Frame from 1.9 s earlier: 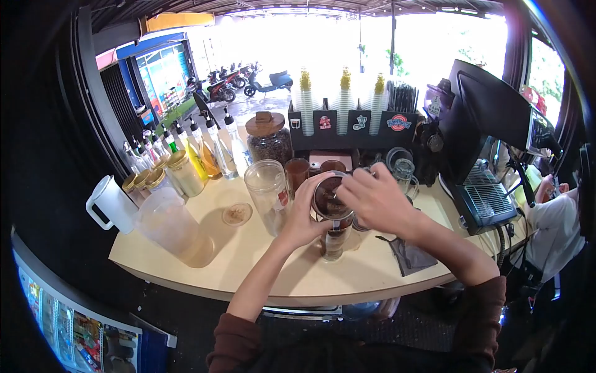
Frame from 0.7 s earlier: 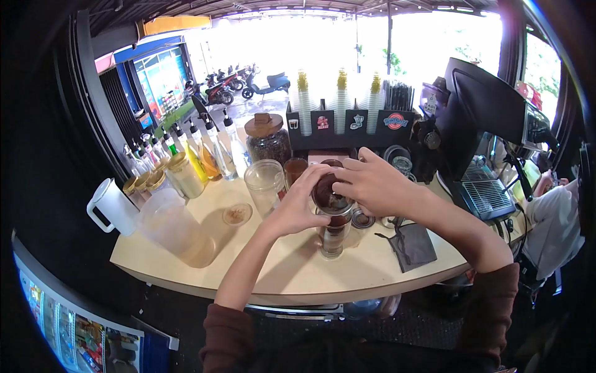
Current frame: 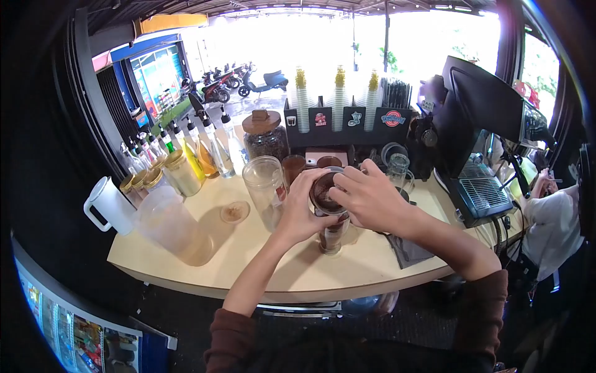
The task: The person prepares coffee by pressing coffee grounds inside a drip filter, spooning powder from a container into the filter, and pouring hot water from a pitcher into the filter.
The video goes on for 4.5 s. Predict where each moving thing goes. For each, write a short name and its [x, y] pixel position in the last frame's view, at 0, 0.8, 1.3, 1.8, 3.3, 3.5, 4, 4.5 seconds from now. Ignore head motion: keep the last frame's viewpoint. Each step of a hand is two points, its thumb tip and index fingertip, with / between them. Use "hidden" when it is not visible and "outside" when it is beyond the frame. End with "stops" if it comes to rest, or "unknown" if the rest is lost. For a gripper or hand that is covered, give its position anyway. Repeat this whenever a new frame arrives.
metal spoon: [333, 192] [333, 196] [335, 188] [338, 189] [354, 186] [352, 184] [355, 170] [315, 175]
small steel pitcher: [398, 216] [398, 216] [398, 216] [398, 216] [398, 216] [398, 216] [398, 216] [397, 201]
left hand: [334, 216]/[327, 171] [338, 217]/[328, 172] [335, 215]/[327, 172] [332, 216]/[333, 170] [340, 219]/[324, 177] [340, 213]/[323, 172] [346, 186]/[341, 181] [316, 176]/[313, 174]
right hand: [347, 202]/[341, 194] [351, 207]/[348, 198] [353, 197]/[347, 188] [356, 192]/[352, 188] [363, 189]/[363, 185] [360, 183]/[359, 176] [391, 178]/[385, 169] [411, 207]/[409, 214]

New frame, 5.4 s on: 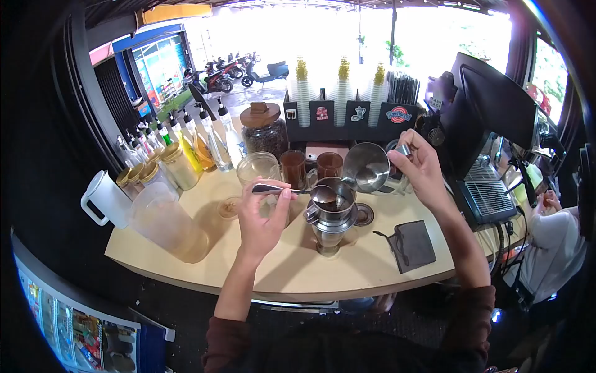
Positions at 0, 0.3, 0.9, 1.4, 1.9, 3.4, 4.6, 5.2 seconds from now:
metal spoon: [296, 191] [297, 191] [301, 190] [303, 189] [303, 189] [288, 183] [281, 184] [295, 189]
small steel pitcher: [371, 168] [359, 169] [360, 170] [359, 168] [356, 166] [350, 159] [364, 161] [397, 189]
left hand: [286, 192]/[287, 189] [288, 191]/[290, 189] [294, 192]/[294, 188] [295, 190]/[295, 188] [296, 189]/[296, 187] [279, 185]/[280, 182] [273, 185]/[272, 181] [284, 192]/[285, 187]
right hand: [389, 152]/[403, 155] [377, 153]/[393, 151] [370, 156]/[388, 152] [364, 156]/[384, 152] [362, 158]/[380, 149] [358, 149]/[375, 140] [367, 155]/[384, 145] [408, 172]/[418, 178]

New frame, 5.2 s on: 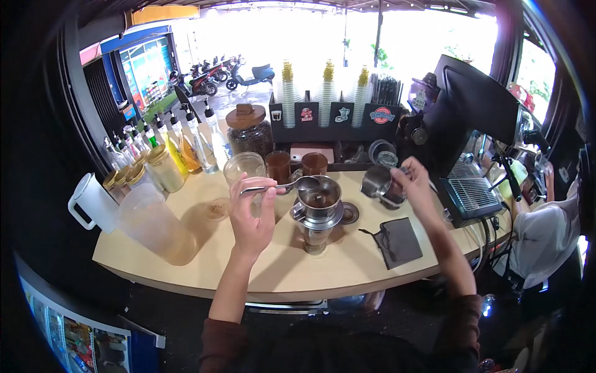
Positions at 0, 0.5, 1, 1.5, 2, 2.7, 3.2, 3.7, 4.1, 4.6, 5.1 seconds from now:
metal drip coffee filter: [319, 201] [319, 201] [319, 201] [319, 199] [318, 195] [319, 188] [318, 184] [320, 183] [323, 183] [323, 186] [326, 190]
metal spoon: [282, 186] [299, 190] [331, 206] [343, 199] [328, 201] [336, 199] [333, 203] [334, 207] [338, 200] [340, 207] [342, 210]
small steel pitcher: [382, 186] [377, 205] [392, 201] stops
left hand: [271, 189]/[272, 184] [295, 194]/[296, 188] [326, 210]/[328, 202] [299, 209]/[299, 213] [293, 202]/[303, 212] [288, 203]/[299, 209] [287, 202]/[295, 209] [288, 200]/[297, 208] [292, 199]/[300, 206] stops
right hand: [392, 169]/[402, 175] [393, 201]/[396, 205] [337, 212]/[335, 198] [343, 199]/[343, 193] [335, 209]/[333, 200] [335, 204]/[336, 197] [335, 213]/[334, 204] [334, 222]/[335, 210] [339, 213]/[341, 204] [345, 216]/[343, 210] [346, 219]/[344, 212]

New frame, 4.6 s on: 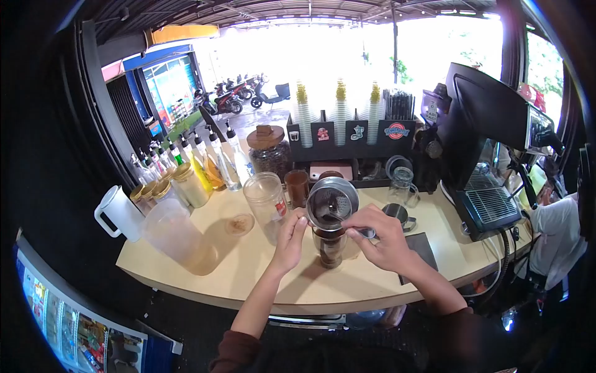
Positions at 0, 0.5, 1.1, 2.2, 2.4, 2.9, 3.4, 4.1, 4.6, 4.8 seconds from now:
metal spoon: [345, 223] [346, 226] [346, 228] [350, 225] [349, 221] [351, 212] [346, 210] [394, 202] [375, 237] [373, 240]
left hand: [304, 218]/[312, 221] [306, 220]/[314, 220] [305, 221]/[314, 219] [306, 218]/[313, 220] [306, 216]/[312, 217] [307, 217]/[312, 218] [307, 219]/[311, 219] [302, 215]/[302, 215] [297, 202]/[303, 208] [299, 202]/[306, 208]
right hand: [349, 231]/[347, 225] [350, 234]/[347, 228] [349, 239]/[348, 231] [350, 233]/[350, 225] [350, 230]/[349, 221] [354, 214]/[349, 209] [351, 212]/[345, 209] [410, 203]/[401, 207] [388, 246]/[382, 242] [382, 251]/[376, 247]

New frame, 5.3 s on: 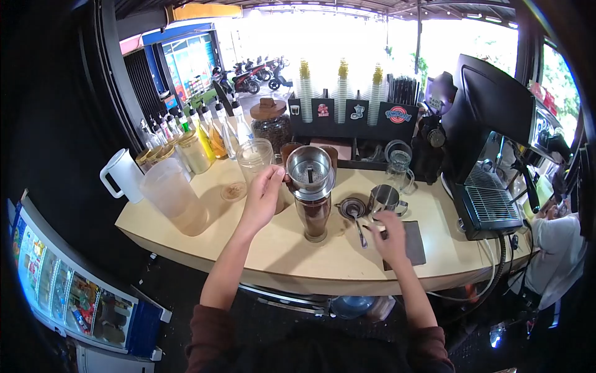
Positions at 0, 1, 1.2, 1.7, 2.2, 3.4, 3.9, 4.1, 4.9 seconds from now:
metal drip coffee filter: [309, 172] [301, 167] [298, 169] [309, 175] [311, 177] [302, 162] [302, 159] [303, 158] [311, 181]
small steel pitcher: [384, 200] [370, 168] [353, 150] [317, 132] [312, 127] [361, 142] [389, 199] [390, 200] [384, 197]
left hand: [280, 170]/[287, 179] [275, 171]/[280, 174] [273, 172]/[278, 176] [284, 174]/[289, 177] [285, 173]/[292, 178] [283, 169]/[282, 167] [277, 157]/[280, 162] [276, 156]/[281, 162] [286, 175]/[290, 180]
right hand: [367, 232]/[371, 220] [393, 163]/[402, 164] [375, 142]/[385, 141] [331, 125]/[342, 116] [321, 123]/[329, 111] [377, 131]/[391, 133] [407, 191]/[411, 197] [409, 193]/[411, 201] [398, 213]/[408, 199]

